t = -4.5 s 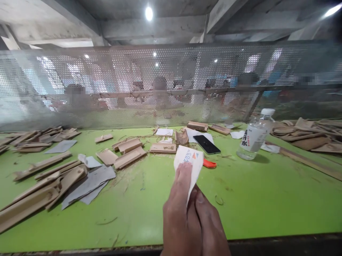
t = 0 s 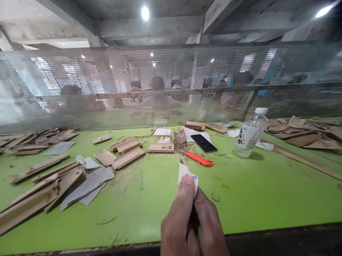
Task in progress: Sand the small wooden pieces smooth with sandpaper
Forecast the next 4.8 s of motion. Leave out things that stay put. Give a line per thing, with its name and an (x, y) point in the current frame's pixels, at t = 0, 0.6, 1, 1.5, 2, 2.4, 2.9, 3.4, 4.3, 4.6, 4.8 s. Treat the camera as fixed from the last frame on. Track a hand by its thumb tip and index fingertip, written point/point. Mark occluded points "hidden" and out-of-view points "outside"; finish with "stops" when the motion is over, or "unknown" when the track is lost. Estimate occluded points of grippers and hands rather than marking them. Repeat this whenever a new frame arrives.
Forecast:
grey sandpaper sheet with printed white back: (188, 176) (183, 169) (183, 170) (176, 162) (182, 169) (180, 168) (171, 186) (165, 174) (176, 175) (179, 179) (179, 179)
small curved wooden piece: hidden hidden hidden (182, 194) (188, 195) (194, 197) (203, 198) (187, 198) (178, 204) (177, 206) (177, 206)
left hand: (186, 201)/(185, 176) (188, 197)/(183, 173) (186, 199)/(182, 174) (180, 193)/(178, 167) (184, 198)/(180, 172) (183, 200)/(180, 174) (159, 184)/(159, 194) (159, 177)/(157, 173) (168, 181)/(172, 182) (170, 180)/(172, 185) (169, 179)/(170, 189)
right hand: (194, 196)/(185, 177) (195, 198)/(186, 177) (193, 194)/(182, 175) (182, 197)/(176, 176) (190, 194)/(182, 173) (187, 195)/(177, 179) (211, 182)/(186, 187) (199, 183)/(174, 197) (172, 193)/(170, 216) (169, 196)/(169, 223) (169, 197)/(168, 224)

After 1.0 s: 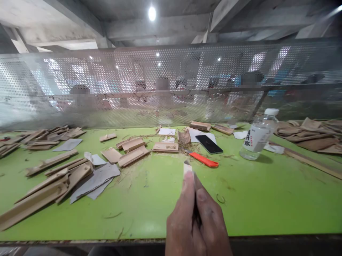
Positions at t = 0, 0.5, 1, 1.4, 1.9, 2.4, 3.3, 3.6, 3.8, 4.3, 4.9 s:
grey sandpaper sheet with printed white back: (188, 170) (181, 162) (187, 169) (185, 168) (175, 185) (169, 173) (180, 174) (184, 178) (184, 178) (163, 172) (158, 185)
small curved wooden piece: hidden (186, 193) (193, 195) (199, 196) (207, 199) (192, 197) (182, 202) (181, 205) (180, 205) (187, 198) (177, 202)
left hand: (191, 198)/(187, 173) (184, 192)/(183, 166) (188, 197)/(185, 171) (187, 199)/(185, 173) (163, 182)/(163, 192) (163, 176)/(161, 172) (173, 179)/(176, 181) (175, 179)/(176, 184) (174, 178)/(174, 188) (153, 174)/(156, 172) (157, 185)/(160, 182)
right hand: (197, 194)/(186, 174) (186, 196)/(180, 175) (195, 193)/(186, 172) (192, 194)/(181, 178) (216, 182)/(190, 186) (204, 183)/(178, 195) (177, 191)/(174, 214) (174, 194)/(172, 220) (174, 195)/(171, 221) (189, 185)/(182, 210) (173, 194)/(177, 219)

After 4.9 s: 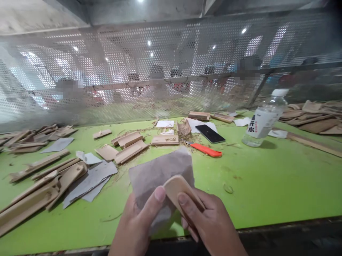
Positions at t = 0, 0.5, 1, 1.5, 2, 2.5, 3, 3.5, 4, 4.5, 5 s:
grey sandpaper sheet with printed white back: (159, 181) (161, 186) (169, 181) (177, 176) (178, 176) (177, 174) (176, 172) (176, 174) (179, 176) (175, 167) (191, 183)
small curved wooden piece: (183, 199) (187, 192) (192, 203) (191, 204) (191, 205) (190, 206) (210, 195) (209, 199) (196, 188) (196, 203) (199, 202)
right hand: (177, 191)/(183, 217) (180, 187)/(180, 202) (183, 191)/(171, 194) (183, 191)/(172, 189) (182, 192)/(173, 185) (177, 199)/(174, 208) (214, 182)/(203, 212) (212, 192)/(204, 219) (183, 193)/(172, 183) (182, 200)/(170, 185) (187, 196)/(178, 187)

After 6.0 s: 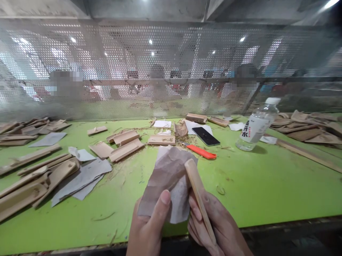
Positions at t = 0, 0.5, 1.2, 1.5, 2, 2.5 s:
grey sandpaper sheet with printed white back: (168, 181) (161, 175) (160, 177) (164, 170) (158, 164) (172, 173)
small curved wooden piece: (199, 199) (179, 199) (178, 193) (181, 188) (175, 192) (186, 202)
left hand: (164, 188)/(163, 182) (165, 187)/(166, 185) (172, 191)/(173, 211) (175, 183)/(173, 213) (161, 177)/(166, 199) (170, 189)/(165, 163)
right hand: (199, 189)/(196, 216) (179, 200)/(176, 204) (175, 200)/(169, 214) (192, 183)/(171, 184) (170, 194)/(173, 198) (171, 189)/(173, 191)

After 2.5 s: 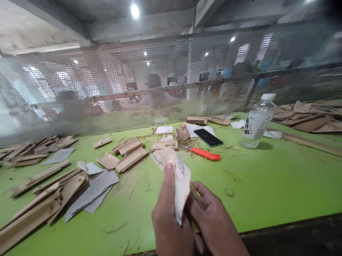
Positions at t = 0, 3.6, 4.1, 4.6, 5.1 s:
grey sandpaper sheet with printed white back: (177, 178) (197, 181) (163, 188) (160, 185) (157, 185)
small curved wooden piece: (194, 206) hidden (216, 201) (209, 177) (189, 192)
left hand: (177, 195)/(170, 168) (187, 203)/(191, 178) (158, 188)/(163, 208) (154, 187)/(159, 205) (165, 191)/(168, 196)

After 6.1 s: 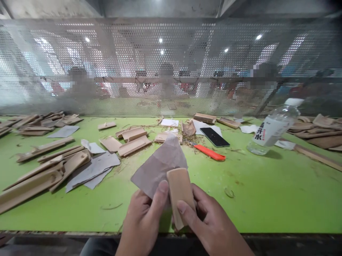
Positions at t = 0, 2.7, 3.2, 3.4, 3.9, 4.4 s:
grey sandpaper sheet with printed white back: (159, 167) (214, 174) (209, 173) (184, 156) (145, 164) (157, 168)
small curved wooden piece: (181, 196) hidden hidden (200, 187) (219, 187) (216, 187)
left hand: (167, 181)/(172, 196) (194, 192)/(204, 163) (198, 174)/(196, 156) (191, 174)/(184, 156) (152, 174)/(155, 196) (155, 175)/(156, 194)

